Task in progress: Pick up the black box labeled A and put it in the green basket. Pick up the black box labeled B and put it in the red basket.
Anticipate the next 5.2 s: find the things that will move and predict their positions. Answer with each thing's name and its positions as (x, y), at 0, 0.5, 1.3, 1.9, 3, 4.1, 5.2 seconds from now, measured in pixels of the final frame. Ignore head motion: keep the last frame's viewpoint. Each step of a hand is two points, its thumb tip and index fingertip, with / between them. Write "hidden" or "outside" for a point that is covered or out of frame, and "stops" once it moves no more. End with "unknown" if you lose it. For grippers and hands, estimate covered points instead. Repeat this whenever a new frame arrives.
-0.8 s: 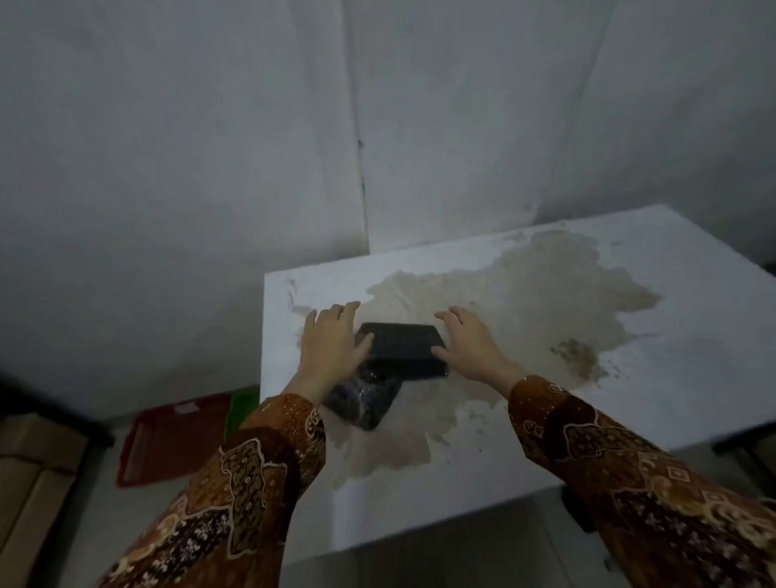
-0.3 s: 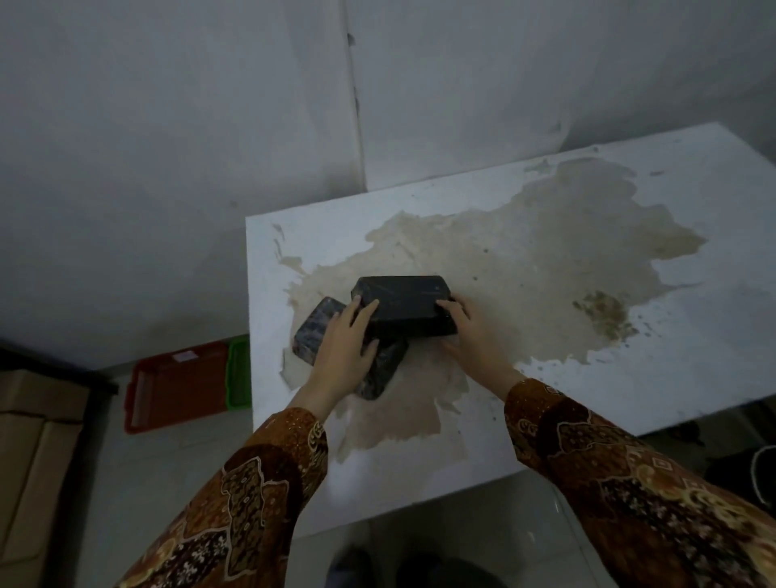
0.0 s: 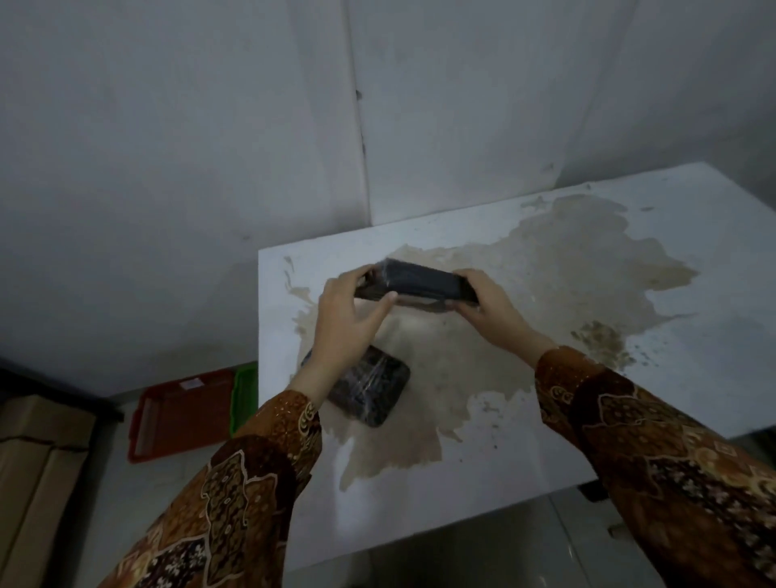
black box labeled A: (416, 285) (416, 292) (219, 357) (160, 407) (276, 396) stops
black box labeled B: (360, 381) (360, 381) (360, 381) (360, 381) hidden (365, 369) (354, 314)
left hand: (393, 293)/(375, 266) (380, 272)/(368, 248) (175, 372)/(160, 354) (119, 411)/(116, 407) (264, 410)/(261, 393) (218, 400)/(233, 366) (292, 308)/(289, 294)
right hand: (446, 301)/(449, 282) (454, 290)/(443, 292) (242, 343)/(261, 308) (190, 401)/(209, 391) (285, 401)/(296, 387) (280, 398)/(299, 360) (359, 313)/(374, 295)

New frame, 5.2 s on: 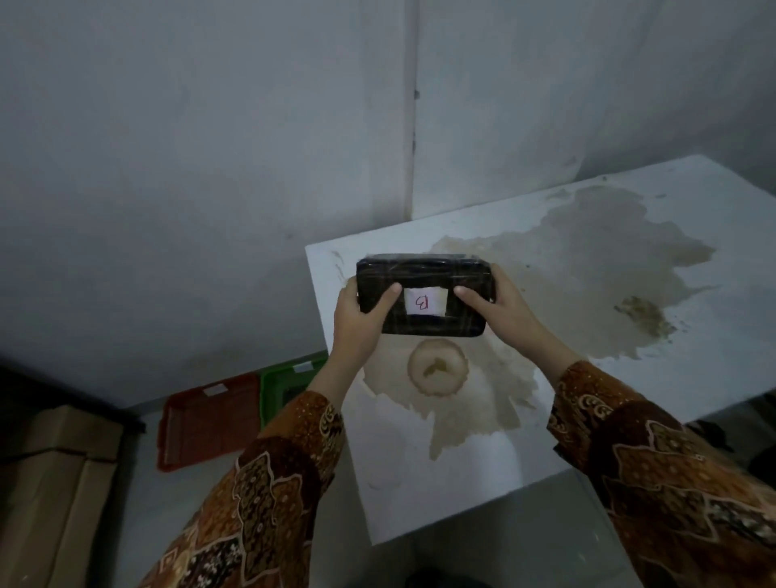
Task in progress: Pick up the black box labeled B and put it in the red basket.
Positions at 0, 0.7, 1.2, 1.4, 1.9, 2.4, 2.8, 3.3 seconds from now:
black box labeled B: (424, 296) (352, 331) (388, 296) (374, 317) (222, 408) (191, 428) (225, 425) (220, 426)
left hand: (394, 284)/(383, 274) (319, 300)/(294, 258) (337, 307)/(325, 306) (313, 317)/(320, 315) (136, 417)/(131, 417) (130, 439)/(120, 434) (192, 435)/(185, 425) (190, 447)/(191, 431)
right hand: (457, 286)/(464, 271) (334, 308)/(341, 275) (403, 304)/(408, 296) (387, 330)/(405, 316) (201, 414)/(238, 385) (186, 416)/(201, 407) (217, 421)/(226, 416) (216, 428)/(223, 421)

